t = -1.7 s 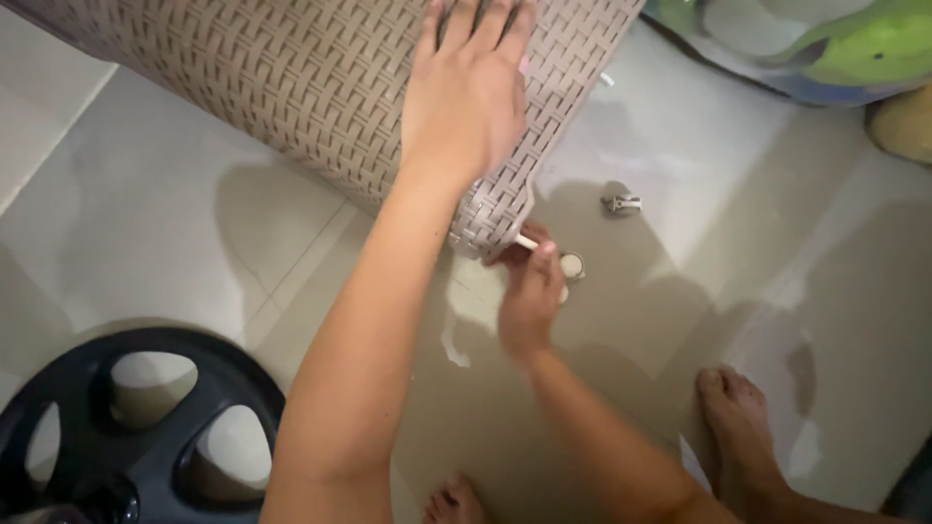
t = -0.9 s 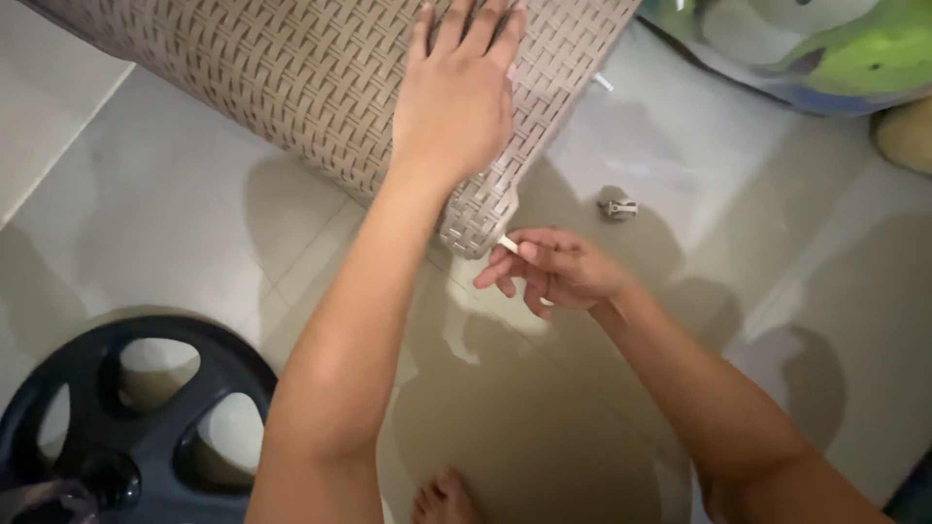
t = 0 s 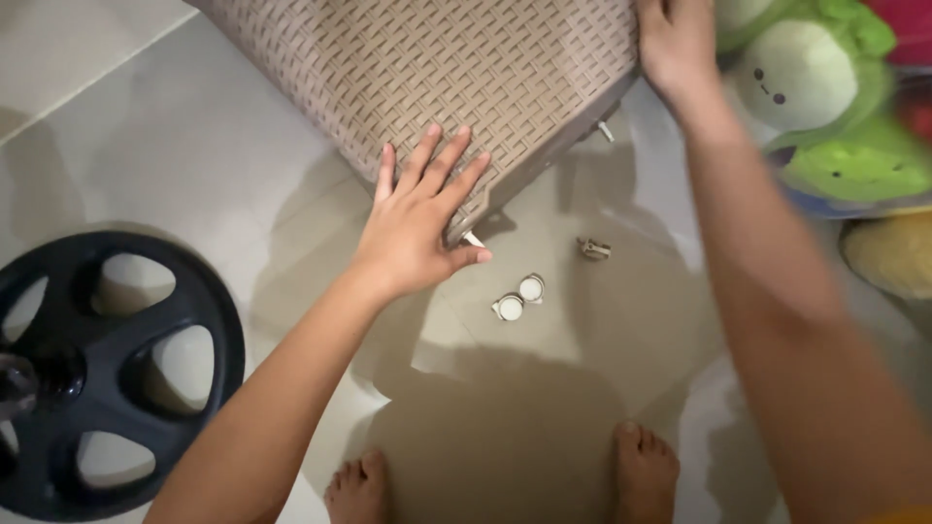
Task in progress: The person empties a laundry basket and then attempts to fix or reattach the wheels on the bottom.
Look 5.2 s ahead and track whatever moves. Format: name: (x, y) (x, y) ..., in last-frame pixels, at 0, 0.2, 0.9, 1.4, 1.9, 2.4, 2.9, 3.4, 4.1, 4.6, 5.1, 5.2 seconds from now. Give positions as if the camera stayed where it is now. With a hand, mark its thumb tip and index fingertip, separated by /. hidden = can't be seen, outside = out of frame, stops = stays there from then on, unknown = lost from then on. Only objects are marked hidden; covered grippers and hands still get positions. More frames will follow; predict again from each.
beige woven plastic laundry basket: (444, 80) (451, 77) (451, 89) (454, 92) (454, 85) (451, 78) (449, 82) (459, 94) (460, 158) stops
left hand: (489, 262)/(485, 156) (478, 229)/(483, 155) (483, 244)/(462, 151) (496, 254)/(465, 133) (493, 251)/(464, 134) (494, 254)/(465, 137) (493, 252)/(464, 136) (495, 249)/(463, 135) (436, 244)/(400, 193) (475, 305)/(478, 266) (463, 348)/(460, 342) (466, 362)/(469, 340)

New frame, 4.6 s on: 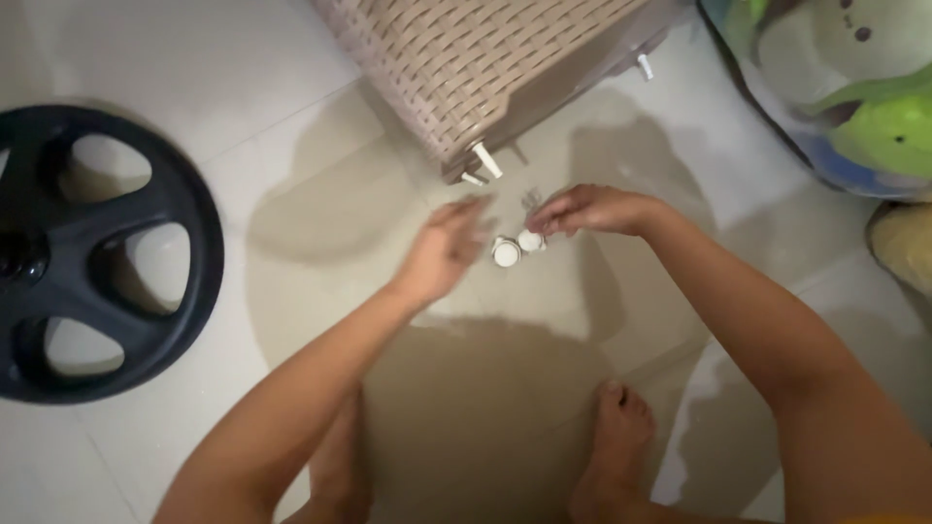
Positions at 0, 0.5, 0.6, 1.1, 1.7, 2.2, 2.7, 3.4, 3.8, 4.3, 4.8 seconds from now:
beige woven plastic laundry basket: (481, 61) (481, 61) (481, 61) (481, 61) (481, 61) (481, 61) (481, 61) (481, 61) (462, 21) (454, 5) (446, 26)
left hand: (475, 240)/(484, 199) (456, 287)/(454, 281) (458, 301)/(463, 279) (449, 285)/(464, 261) (457, 280)/(463, 270) (436, 264)/(423, 263) (436, 221)/(431, 213) (429, 240)/(431, 200) (472, 118)/(478, 61) (508, 147)/(499, 141) (432, 290)/(446, 281)
right hand: (551, 222)/(530, 228) (529, 213)/(527, 209) (497, 203)/(497, 191) (513, 178)/(513, 171) (500, 217)/(503, 213) (438, 220)/(432, 212) (460, 245)/(458, 247) (548, 124)/(537, 122) (529, 112)/(555, 93) (556, 129)/(541, 133) (489, 216)/(494, 226)

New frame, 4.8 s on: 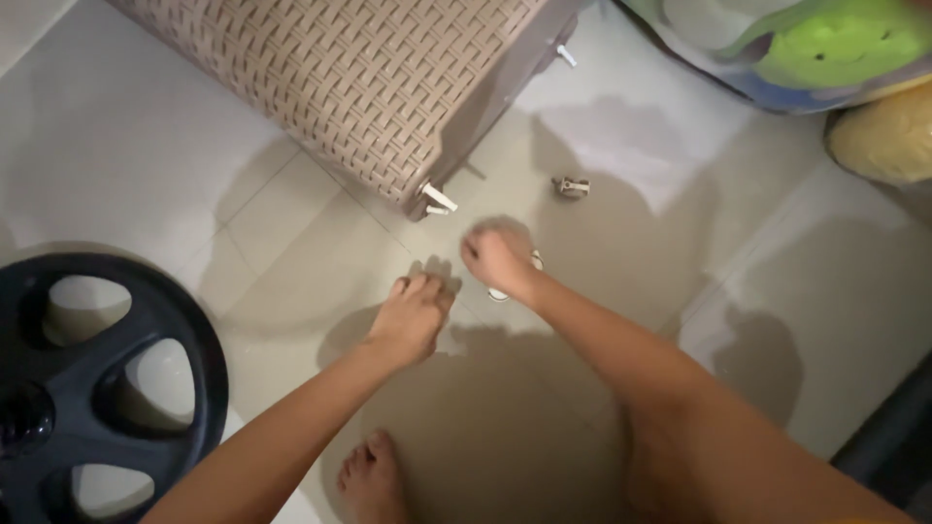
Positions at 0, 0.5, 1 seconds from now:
left hand: (429, 326)/(441, 313) (436, 269)/(439, 256) (381, 266)/(378, 266)
right hand: (463, 239)/(471, 246) (462, 164)/(472, 152) (430, 146)/(451, 167)

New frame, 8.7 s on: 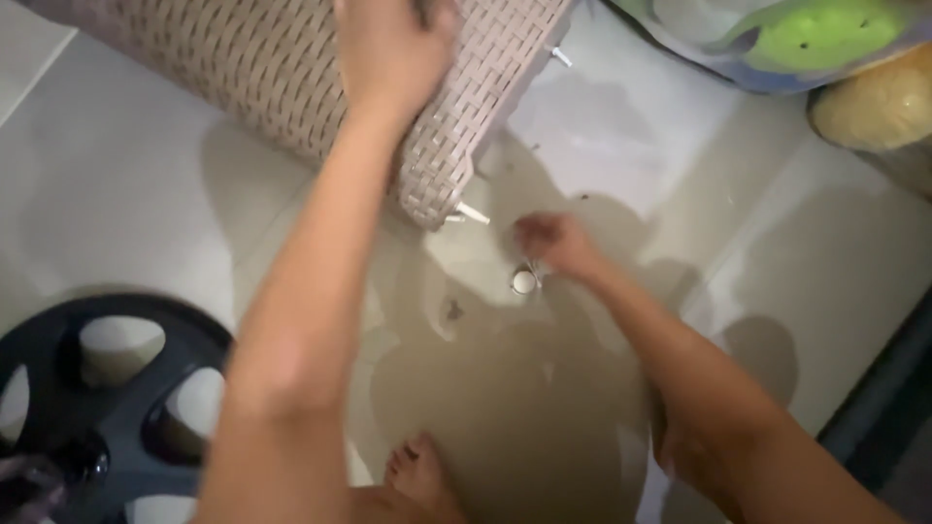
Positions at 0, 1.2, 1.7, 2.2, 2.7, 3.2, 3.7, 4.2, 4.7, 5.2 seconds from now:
beige woven plastic laundry basket: (320, 73) (393, 107) stops
white caster wheel: (524, 281) (524, 281) (524, 281) (524, 281) (503, 289) (496, 295) (495, 271) (565, 288) (884, 247) hidden
white caster wheel: hidden hidden hidden (544, 264) (518, 268) hidden hidden hidden hidden hidden
left hand: (436, 12)/(417, 2) (453, 306)/(449, 297) (430, 302)/(422, 311) (408, 283)/(420, 258) (447, 304)/(452, 268) (495, 295)/(494, 282) (493, 263)/(482, 266) (558, 266)/(566, 271) (901, 202)/outside unknown
right hand: (526, 241)/(518, 231) (497, 280)/(480, 289) (498, 279)/(499, 282) (555, 235)/(555, 225) (509, 308)/(503, 263) (494, 317)/(491, 273) (511, 293)/(504, 262) (606, 299)/(587, 277) unknown

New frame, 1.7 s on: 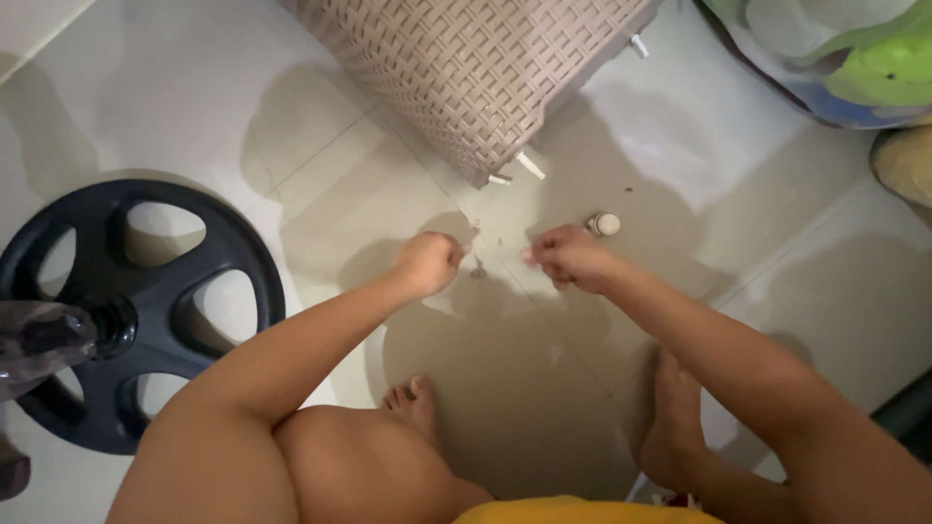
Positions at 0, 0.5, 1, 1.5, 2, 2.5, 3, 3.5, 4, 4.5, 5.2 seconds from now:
white caster wheel: (552, 261) (552, 261) (532, 265) (524, 268) (527, 247) (601, 267) outside hidden hidden hidden hidden
white caster wheel: hidden (577, 248) (552, 247) hidden hidden hidden hidden hidden hidden hidden hidden
left hand: (462, 259)/(451, 267) (445, 235)/(462, 214) (477, 265)/(489, 232) (523, 268)/(524, 256) (527, 237)/(515, 239) (597, 246)/(603, 254) outside unknown
right hand: (532, 252)/(531, 255) (595, 222)/(597, 213) (535, 283)/(539, 238) (518, 288)/(525, 245) (541, 268)/(540, 238) (649, 274)/(633, 253) unknown

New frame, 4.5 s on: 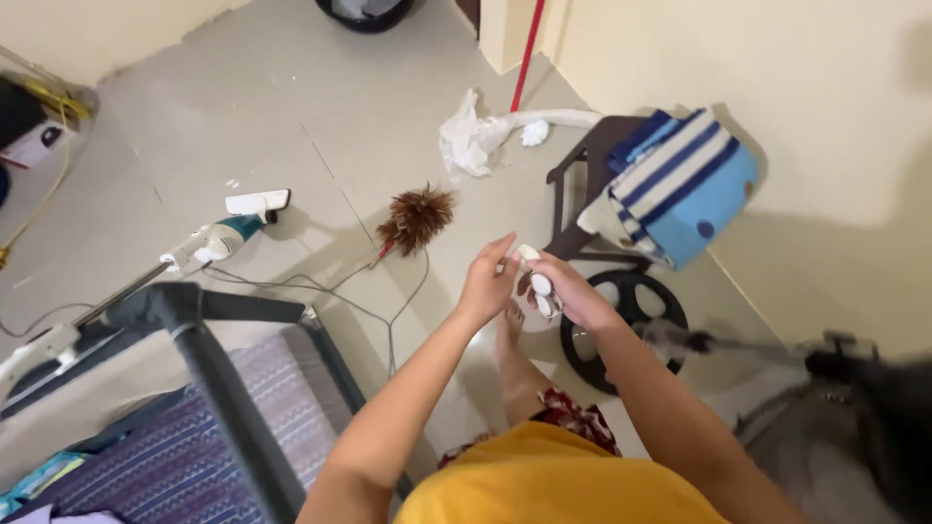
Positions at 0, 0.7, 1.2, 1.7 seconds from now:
white caster wheel: (527, 256) (519, 142) (517, 158) (514, 190)
white caster wheel: (540, 284) (522, 153) (519, 163) (517, 192)
white caster wheel: (546, 306) (526, 164) (513, 170) (510, 199)
left hand: (514, 260)/(510, 236) (501, 142)/(498, 137) (459, 162)/(468, 147) (475, 152)/(476, 147)
right hand: (535, 260)/(521, 263) (518, 131)/(511, 145) (522, 148)/(512, 155) (521, 180)/(509, 187)

